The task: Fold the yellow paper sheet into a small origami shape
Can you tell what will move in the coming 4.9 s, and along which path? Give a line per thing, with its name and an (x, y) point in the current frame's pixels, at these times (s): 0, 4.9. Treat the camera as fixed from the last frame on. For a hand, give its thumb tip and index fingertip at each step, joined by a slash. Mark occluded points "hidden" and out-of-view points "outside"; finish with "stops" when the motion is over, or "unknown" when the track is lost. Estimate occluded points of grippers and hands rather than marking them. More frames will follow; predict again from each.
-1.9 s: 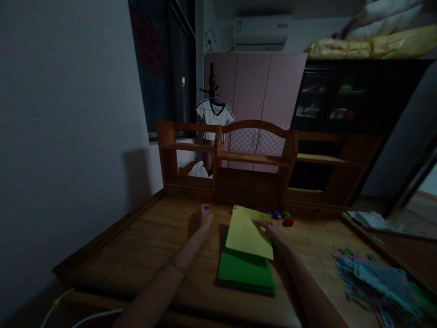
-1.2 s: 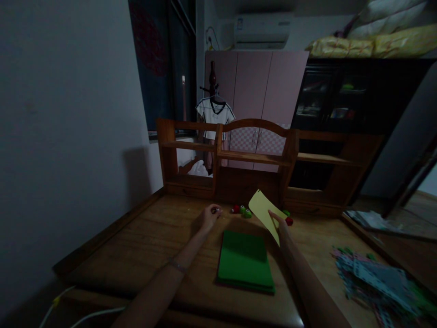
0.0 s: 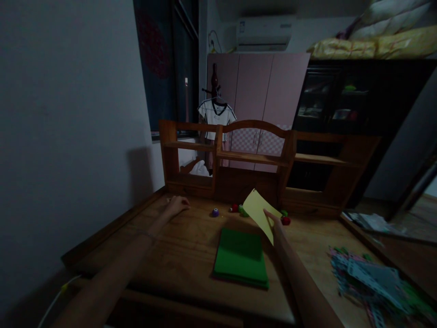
yellow paper sheet: (261, 211) (250, 205)
left hand: (190, 207)/(188, 206) (240, 207)/(239, 204)

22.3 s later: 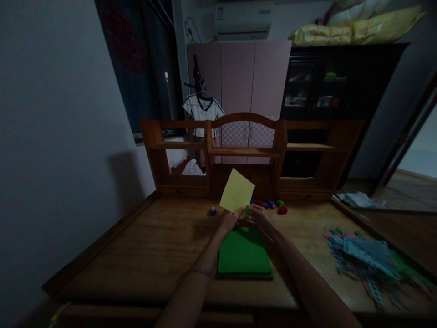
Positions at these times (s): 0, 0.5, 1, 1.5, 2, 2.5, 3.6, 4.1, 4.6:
yellow paper sheet: (237, 191) (238, 192) (238, 190) (234, 192) (234, 191) (234, 190) (226, 191) (224, 192) (211, 191)
small green paper punch: (247, 212) (246, 212) (246, 213) (245, 211) (245, 211) (244, 209) (256, 206) (258, 204) (249, 205)
left hand: (243, 209)/(244, 210) (243, 209)/(244, 212) (243, 207)/(242, 205) (251, 210)/(250, 207) (251, 209)/(249, 208) (239, 199)/(241, 200) (232, 198)/(242, 203) (232, 199)/(239, 202) (217, 199)/(230, 205)
right hand: (248, 207)/(248, 209) (248, 208)/(248, 209) (247, 209)/(247, 208) (247, 209)/(247, 208) (246, 210)/(246, 207) (247, 207)/(246, 207) (258, 201)/(254, 205) (263, 199)/(253, 202) (254, 202)/(250, 202)

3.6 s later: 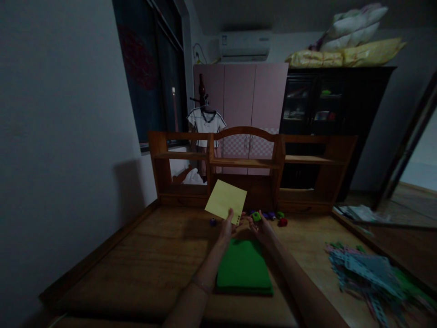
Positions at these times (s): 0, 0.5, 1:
yellow paper sheet: (226, 201) (224, 202) (211, 201)
left hand: (232, 209)/(242, 214) (232, 210)/(239, 212) (218, 209)/(230, 216)

